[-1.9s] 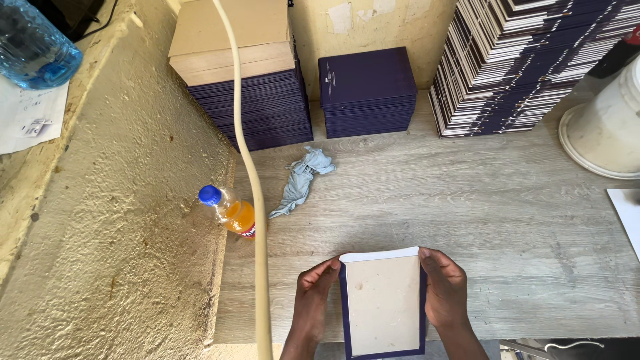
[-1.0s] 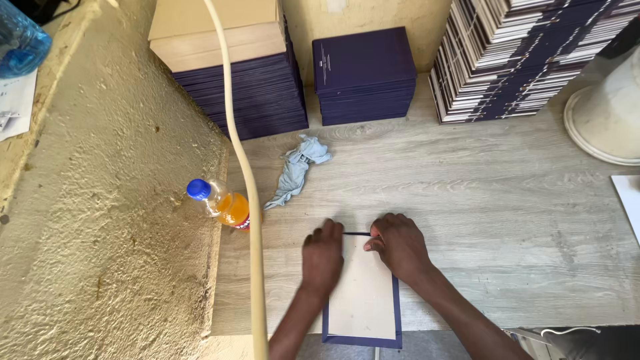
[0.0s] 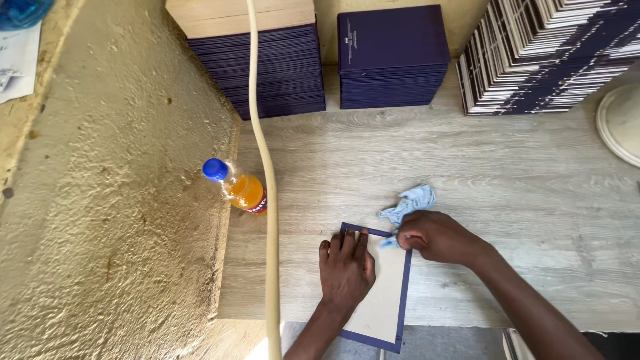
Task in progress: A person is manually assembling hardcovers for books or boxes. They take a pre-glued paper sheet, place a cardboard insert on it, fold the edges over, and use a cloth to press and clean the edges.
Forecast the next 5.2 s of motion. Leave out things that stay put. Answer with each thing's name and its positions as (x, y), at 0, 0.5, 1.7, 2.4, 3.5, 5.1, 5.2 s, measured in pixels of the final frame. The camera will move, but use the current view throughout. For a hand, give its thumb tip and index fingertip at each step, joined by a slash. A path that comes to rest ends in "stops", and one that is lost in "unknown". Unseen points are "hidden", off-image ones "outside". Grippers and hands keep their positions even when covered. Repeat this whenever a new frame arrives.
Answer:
cardboard cover with navy paper: (370, 287) (372, 288) hidden (408, 225) (394, 252) (391, 43) (391, 43)
cardboard cover with navy paper: hidden hidden hidden hidden hidden (564, 269) (550, 265)
light blue cloth: (410, 205) (412, 202) (441, 182) stops
left hand: (367, 257)/(364, 236) (368, 259)/(366, 239) (345, 292)/(348, 272) (339, 257)/(354, 254) (332, 265)/(341, 275) (528, 291)/(520, 293) (509, 298)/(506, 300)

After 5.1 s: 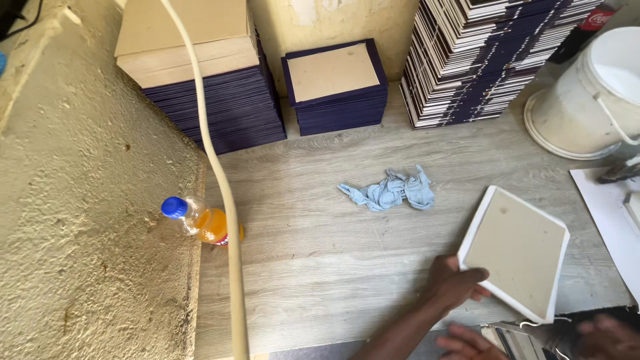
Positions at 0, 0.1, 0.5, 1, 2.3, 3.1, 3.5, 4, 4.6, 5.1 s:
cardboard cover with navy paper: (515, 252) (502, 250) (405, 307) (370, 302) (363, 265) (366, 264) (365, 266) (364, 265) (337, 272) (316, 277)
light blue cloth: (392, 191) (392, 191) (392, 191) (392, 191) (392, 191) (385, 188) (393, 199) (353, 190) (415, 214) (411, 187)
left hand: (489, 278)/(484, 281) (473, 288)/(471, 291) (347, 321)/(358, 296) (334, 286)/(320, 286) (349, 257)/(341, 237) (351, 253)/(352, 235) (351, 252)/(351, 237) (356, 259)/(354, 245) unknown
right hand: (543, 339)/(523, 319) (519, 327)/(488, 301) (475, 326)/(458, 310) (399, 267)/(394, 262) (360, 257)/(354, 246) (361, 217)/(355, 208) (373, 237)/(374, 237) (331, 234)/(339, 236) (388, 256)/(388, 259) (371, 264)/(363, 239)

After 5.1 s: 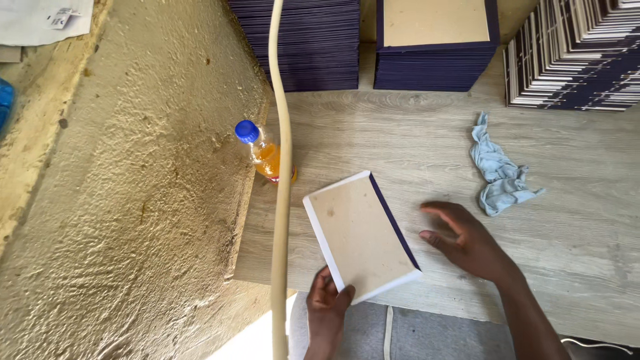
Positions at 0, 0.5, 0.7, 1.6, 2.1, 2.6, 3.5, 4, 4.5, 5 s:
cardboard cover with navy paper: (361, 237) (411, 294) (406, 273) (402, 248) (403, 249) (405, 250) (407, 248) (407, 248) (405, 252) (395, 251)
light blue cloth: (498, 172) (498, 172) (498, 172) (498, 172) (498, 172) (390, 189) (389, 186) (340, 176) (456, 165) (413, 233)
left hand: (350, 294)/(343, 274) (361, 275)/(377, 270) (365, 237)/(370, 232) (394, 233)/(390, 214) (392, 240)/(398, 213) (391, 235)/(399, 217) (394, 233)/(400, 215) (395, 246)/(394, 232) (392, 253)/(395, 242) (413, 275)/(393, 228)
right hand: (427, 239)/(423, 212) (460, 261)/(445, 265) (451, 262)/(448, 261) (398, 235)/(401, 225) (410, 250)/(413, 230) (417, 229)/(419, 231) (416, 226)/(418, 228) (365, 211)/(369, 216) (491, 215)/(478, 203) (450, 254)/(442, 230)

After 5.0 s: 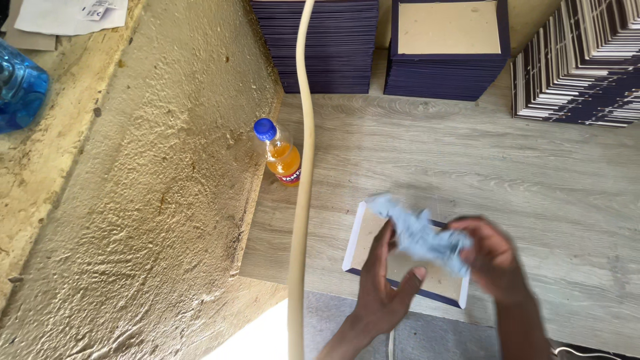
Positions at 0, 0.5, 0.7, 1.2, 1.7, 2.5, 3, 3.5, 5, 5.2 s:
cardboard cover with navy paper: (407, 258) (407, 258) (407, 258) (407, 258) (407, 258) (381, 306) (397, 286) (397, 299) (413, 301) (403, 297)
light blue cloth: (420, 235) (425, 264) (419, 261) (423, 297) (404, 308) (487, 168) stops
left hand: (423, 274)/(402, 229) (426, 299)/(429, 274) (423, 290)/(419, 281) (433, 312)/(434, 278) (412, 292)/(407, 303) (388, 337)/(372, 306) (364, 253)/(363, 270) (365, 263)/(365, 256) (375, 268)/(375, 261) (366, 258)/(365, 251)
right hand: (456, 257)/(448, 233) (438, 297)/(429, 274) (433, 291)/(422, 281) (431, 308)/(414, 273) (398, 323)/(389, 309) (413, 275)/(403, 266) (448, 266)/(439, 276) (439, 258)/(444, 250) (467, 265)/(462, 263) (463, 269)/(457, 267)

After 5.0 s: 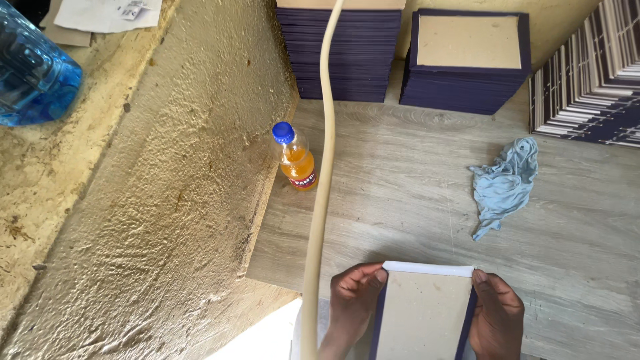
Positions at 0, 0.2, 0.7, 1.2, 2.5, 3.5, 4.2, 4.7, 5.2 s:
cardboard cover with navy paper: (424, 315) (415, 311) (420, 312) (427, 319) (398, 294) (394, 291) (395, 292) (395, 311) (395, 315)
light blue cloth: (504, 185) (504, 185) (504, 185) (504, 185) (504, 185) (421, 196) (439, 197) (425, 198) (500, 162)
left hand: (384, 278)/(384, 271) (376, 268)/(376, 261) (383, 269)/(388, 267) (389, 279)/(392, 277) (386, 246)/(387, 233) (398, 255)/(398, 238) (406, 263)/(405, 255) (416, 274)/(404, 288) unknown
right hand: (479, 281)/(474, 279) (475, 285)/(468, 282) (487, 288)/(480, 288) (487, 292)/(477, 293) (417, 250)/(425, 253) (413, 245)/(413, 246) (420, 250)/(424, 252) (418, 250)/(416, 255) (402, 275)/(400, 261)

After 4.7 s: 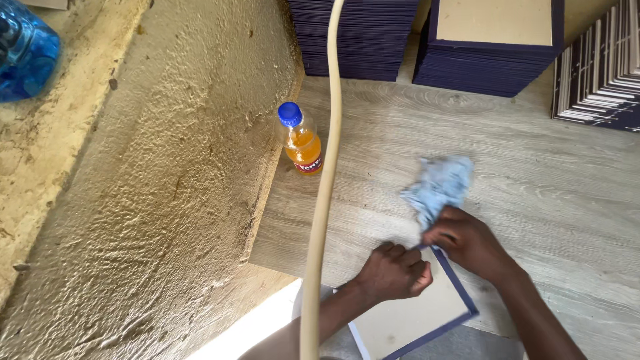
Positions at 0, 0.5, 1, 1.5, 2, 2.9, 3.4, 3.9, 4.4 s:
cardboard cover with navy paper: (406, 305) (405, 308) (415, 286) (424, 285) (431, 299) (433, 302) stops
light blue cloth: (440, 187) (524, 150) stops
right hand: (428, 239)/(426, 244) (412, 266)/(411, 252) (472, 262)/(452, 247) (473, 264)/(468, 244) (475, 263)/(483, 249) (485, 267)/(486, 262) (490, 272)/(488, 273) (497, 271)/(492, 274) (503, 277)/(501, 300)

